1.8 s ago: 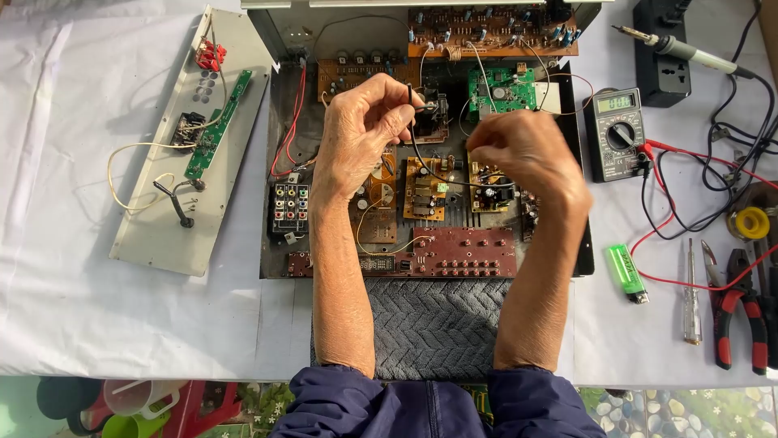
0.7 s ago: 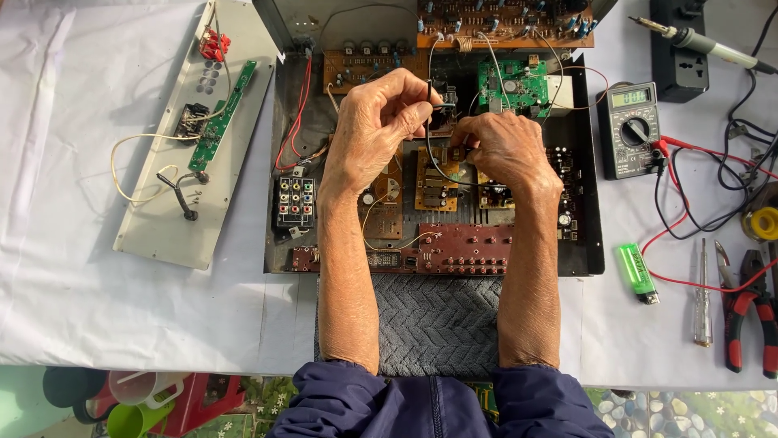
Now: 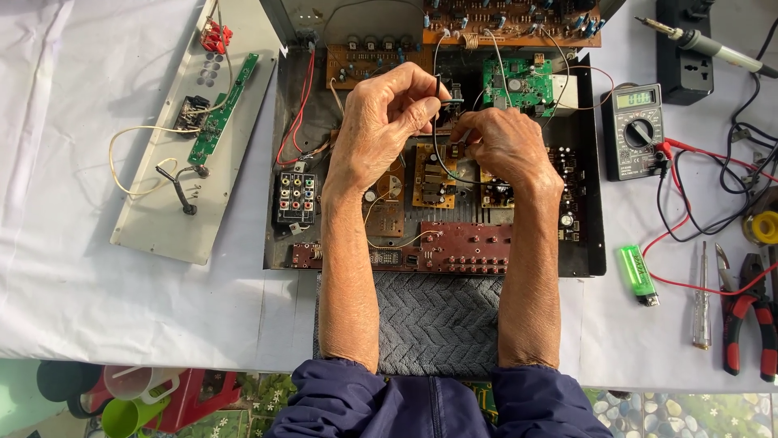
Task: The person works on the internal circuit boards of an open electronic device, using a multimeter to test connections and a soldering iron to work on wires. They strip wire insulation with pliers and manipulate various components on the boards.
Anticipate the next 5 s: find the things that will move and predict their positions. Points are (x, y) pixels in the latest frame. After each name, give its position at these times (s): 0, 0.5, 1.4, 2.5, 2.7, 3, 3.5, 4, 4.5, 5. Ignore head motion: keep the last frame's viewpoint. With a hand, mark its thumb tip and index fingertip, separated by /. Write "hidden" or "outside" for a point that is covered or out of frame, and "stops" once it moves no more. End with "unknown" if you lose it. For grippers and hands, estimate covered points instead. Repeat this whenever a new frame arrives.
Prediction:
black insulated wire: (434, 141) (434, 143) (437, 144) (438, 146) (438, 146) (448, 150) (445, 143) (443, 143) (442, 122) (437, 114)
left hand: (435, 102)/(445, 104) (437, 102)/(446, 106) (440, 104)/(450, 106) (443, 102)/(452, 106) (450, 104)/(458, 100) (451, 112)/(459, 108) (442, 113)/(454, 103) (441, 107)/(452, 103) (430, 76)/(427, 74) (419, 69)/(417, 67)
right hand: (477, 149)/(452, 142) (512, 144)/(505, 124) (495, 157)/(496, 140) (546, 139)/(540, 127) (548, 148)/(537, 138) (533, 151)/(528, 140) (544, 149)/(538, 144) (533, 144)/(547, 139) (474, 85)/(452, 70) (451, 73)/(451, 59)

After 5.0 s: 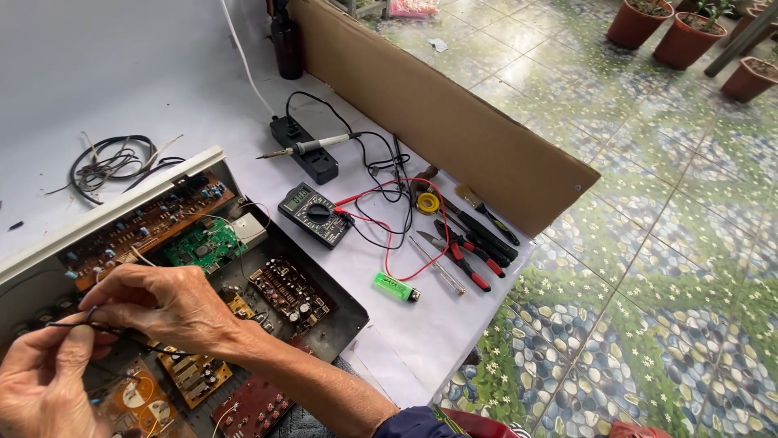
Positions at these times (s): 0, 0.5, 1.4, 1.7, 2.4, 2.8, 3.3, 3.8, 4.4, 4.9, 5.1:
black insulated wire: (128, 338) (119, 336) (147, 334) (147, 334) (142, 337) (139, 337) (135, 336) (143, 338) stops
left hand: (84, 320)/(82, 319) (84, 322)/(88, 318) (85, 311)/(86, 300) (82, 312)/(90, 301) (99, 313)/(101, 307) (85, 321)/(78, 316) (95, 321)/(89, 316) (102, 323)/(95, 322) stops
right hand: (97, 314)/(87, 306) (101, 314)/(93, 309) (90, 329)/(100, 314) (95, 330)/(109, 316) (94, 310)/(100, 299) (103, 299)/(104, 291) (435, 222)/(434, 224) (460, 262)/(465, 252) (453, 259)/(457, 249) (452, 259)/(453, 252) (453, 261)/(458, 257)

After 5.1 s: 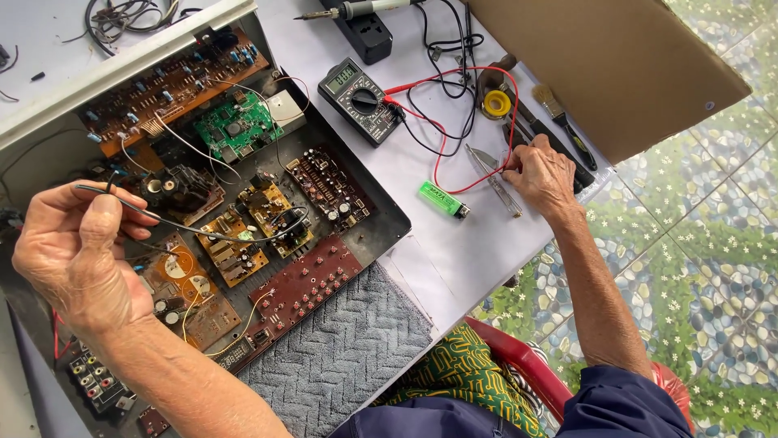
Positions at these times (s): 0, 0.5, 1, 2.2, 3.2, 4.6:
small knife blade: (484, 159) (484, 161) (473, 175) (521, 173) (95, 178) (85, 194)
left hand: (111, 199)/(102, 193) (113, 200)/(100, 192) (114, 198)/(104, 191) (117, 191)/(110, 186) (96, 192)/(95, 189) (79, 191)/(79, 189)
right hand: (506, 177)/(513, 174) (506, 177)/(510, 170) (500, 182)/(505, 175) (531, 184)/(524, 163) (79, 197)/(72, 179) (82, 212)/(62, 181)

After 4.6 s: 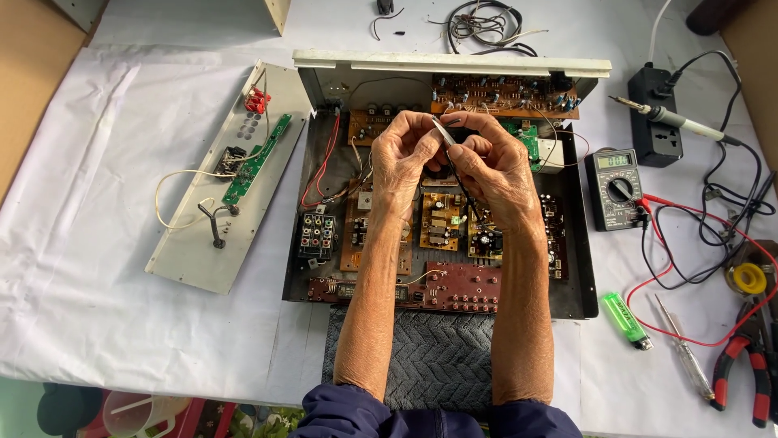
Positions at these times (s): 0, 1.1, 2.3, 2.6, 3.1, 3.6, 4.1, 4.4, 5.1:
black insulated wire: (459, 180) (461, 181) (454, 183) (454, 187) (454, 179) (455, 177) (452, 178) (442, 179) (436, 181)
right hand: (449, 146)/(448, 120) (453, 133)/(458, 122) (455, 141)/(458, 123) (454, 139)/(460, 125) (457, 140)/(454, 124) (457, 135)/(454, 116) (462, 136)/(455, 118) (454, 144)/(451, 117) (450, 144)/(450, 121)

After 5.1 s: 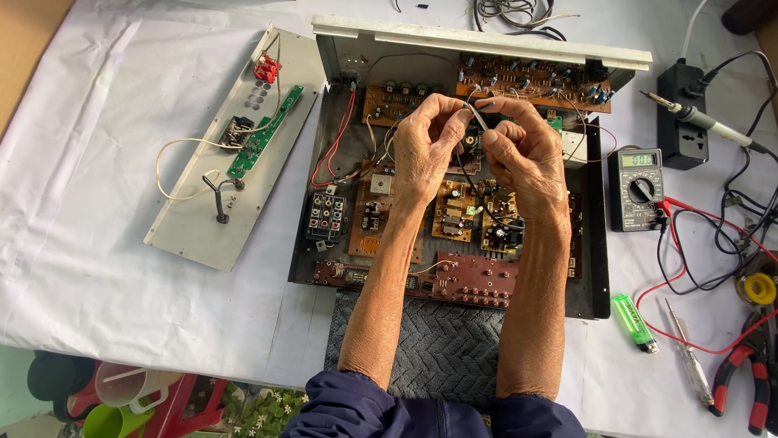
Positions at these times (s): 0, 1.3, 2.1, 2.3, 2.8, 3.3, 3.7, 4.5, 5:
black insulated wire: (463, 168) (469, 172) (476, 175) (477, 177) (472, 165) (476, 170) (471, 167) (476, 167) (478, 167)
small knife blade: (479, 119) (468, 107) (478, 104) (481, 106) (477, 111) (476, 105) (473, 109) (475, 107) (472, 113)
right hand: (484, 129)/(484, 104) (472, 115)/(480, 95) (483, 114)/(490, 103) (485, 117)/(492, 104) (481, 121)/(487, 99) (479, 117)/(486, 99) (474, 119)/(483, 95) stops

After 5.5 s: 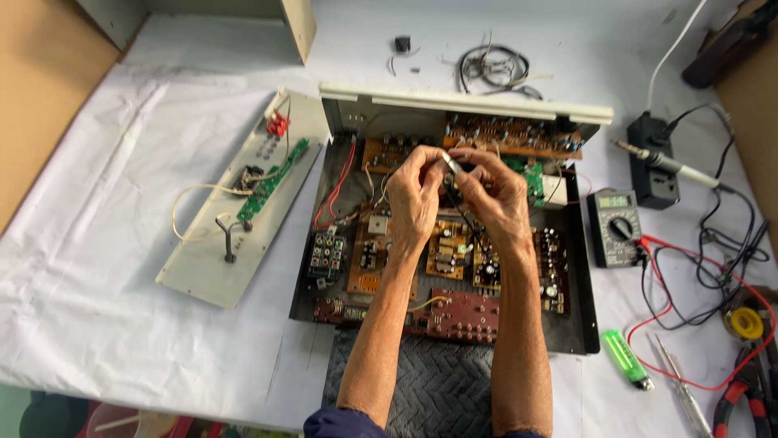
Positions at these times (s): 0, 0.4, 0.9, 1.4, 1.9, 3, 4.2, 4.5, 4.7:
black insulated wire: (459, 209) (459, 214) (467, 214) (467, 214) (467, 210) (482, 207) (435, 190) (432, 188) (433, 195)
small knife blade: (452, 164) (453, 168) (459, 160) (457, 158) (457, 156) (515, 152) (447, 180) (445, 182) (457, 169)
left hand: (442, 156)/(446, 162) (442, 156)/(447, 163) (452, 162)/(456, 169) (453, 159)/(457, 169) (451, 162)/(457, 170) (468, 165)/(474, 168) (412, 155)/(411, 151) (412, 154)/(416, 152) (416, 158)/(419, 161)
right hand: (454, 173)/(455, 154) (456, 176)/(453, 158) (462, 168)/(465, 159) (458, 169)/(465, 157) (461, 169)/(468, 156) (523, 155)/(513, 149) (457, 190)/(449, 181) (454, 190)/(452, 187) (467, 181)/(463, 179)

